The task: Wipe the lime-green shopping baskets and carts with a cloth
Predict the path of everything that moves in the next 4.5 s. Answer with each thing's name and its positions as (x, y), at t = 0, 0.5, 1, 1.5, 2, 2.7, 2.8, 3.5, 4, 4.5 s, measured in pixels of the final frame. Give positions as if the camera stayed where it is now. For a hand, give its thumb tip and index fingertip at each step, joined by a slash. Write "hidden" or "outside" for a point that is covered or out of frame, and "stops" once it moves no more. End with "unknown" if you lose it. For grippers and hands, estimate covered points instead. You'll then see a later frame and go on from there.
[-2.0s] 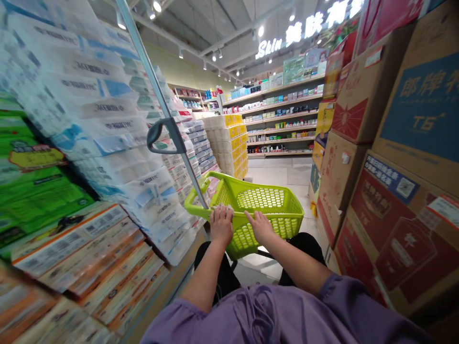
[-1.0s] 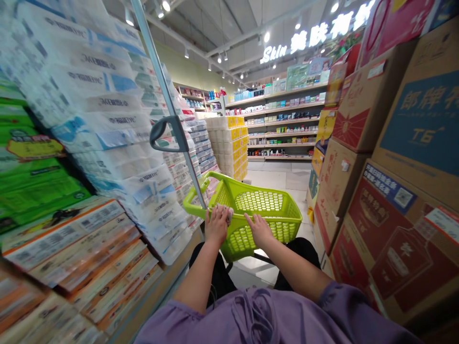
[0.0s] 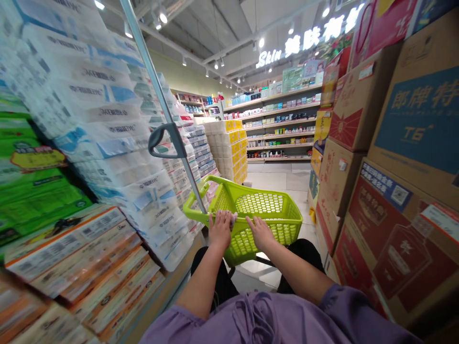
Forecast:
lime-green shopping cart: (248, 219) (248, 219) (247, 219) (248, 216) (246, 214) (246, 205) (245, 206) (239, 204) (235, 211) (239, 212)
white patterned cloth: (230, 219) (223, 218) (227, 217) (222, 219) (206, 211) (235, 217) (234, 218) hidden hidden (230, 208)
left hand: (227, 225)/(231, 213) (222, 222)/(224, 215) (226, 222)/(227, 216) (216, 218)/(220, 217) (208, 213)/(206, 211) (229, 218)/(232, 214) (226, 216)/(230, 211) (244, 214)/(246, 212) (254, 215)/(255, 213) (224, 208)/(227, 200)
right hand: (259, 238)/(247, 217) (260, 238)/(247, 217) (263, 236)/(249, 216) (263, 233)/(255, 214) (237, 239)/(229, 215) (250, 217)/(245, 205) (250, 216)/(243, 208) (246, 210)/(245, 218) (255, 204)/(255, 217) (262, 205)/(263, 218)

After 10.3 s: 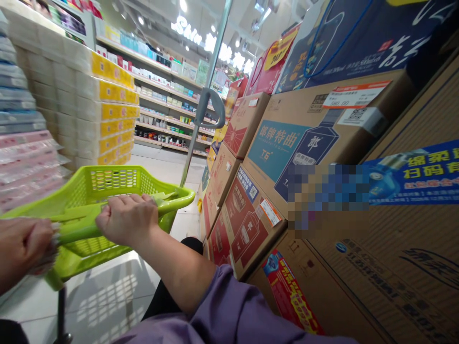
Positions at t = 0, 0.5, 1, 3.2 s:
lime-green shopping cart: (111, 212) (107, 212) (98, 212) (89, 239)
right hand: (102, 211)/(111, 210) (104, 208)/(112, 208) (104, 205)/(110, 207) (61, 250)/(70, 235)

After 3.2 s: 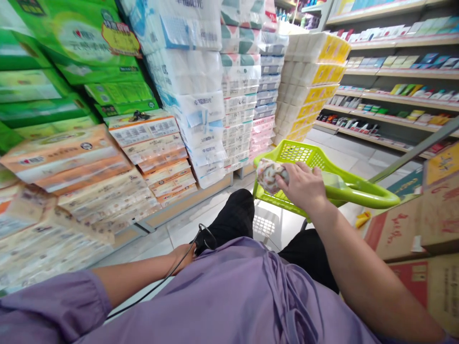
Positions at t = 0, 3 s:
white patterned cloth: (271, 176) (247, 236)
left hand: (203, 263)/(201, 258) (265, 227)/(306, 198)
right hand: (281, 176)/(284, 171) (236, 224)/(236, 210)

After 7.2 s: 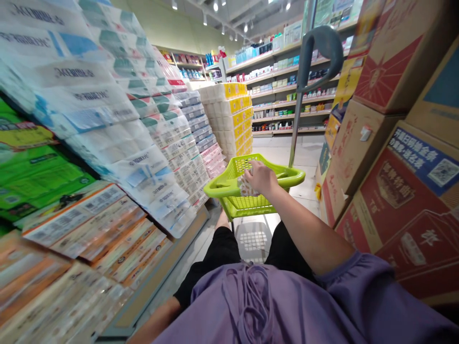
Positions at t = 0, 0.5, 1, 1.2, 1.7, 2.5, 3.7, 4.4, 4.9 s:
lime-green shopping cart: (250, 186) (249, 185) (244, 184) (240, 183) (237, 186) (244, 186) (245, 186) (247, 187) (251, 189)
white patterned cloth: (247, 184) (245, 186) (242, 185) (240, 184) (260, 183) (272, 184) (274, 183) (267, 183) (257, 185)
right hand: (246, 170)/(248, 166) (245, 172)/(247, 168) (238, 191)/(238, 181) (238, 186)/(238, 181) (257, 181)/(255, 176) (271, 177)/(272, 176) (276, 178)/(272, 176) (266, 176)/(265, 176) (258, 172)/(253, 163)

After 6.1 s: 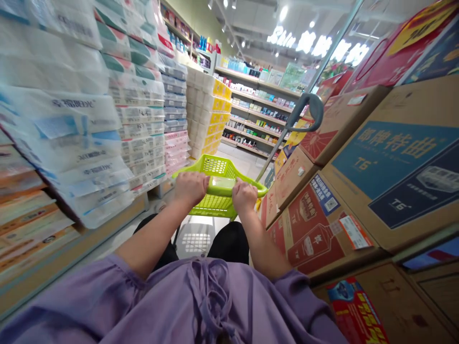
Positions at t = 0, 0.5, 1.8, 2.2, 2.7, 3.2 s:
white patterned cloth: (206, 180) (206, 185) (191, 182) (191, 181) (187, 179) hidden
left hand: (209, 181)/(203, 182) (211, 186)/(209, 182) (219, 191)/(215, 180) (218, 191)/(215, 180) (216, 187)/(212, 182) (231, 190)/(229, 176)

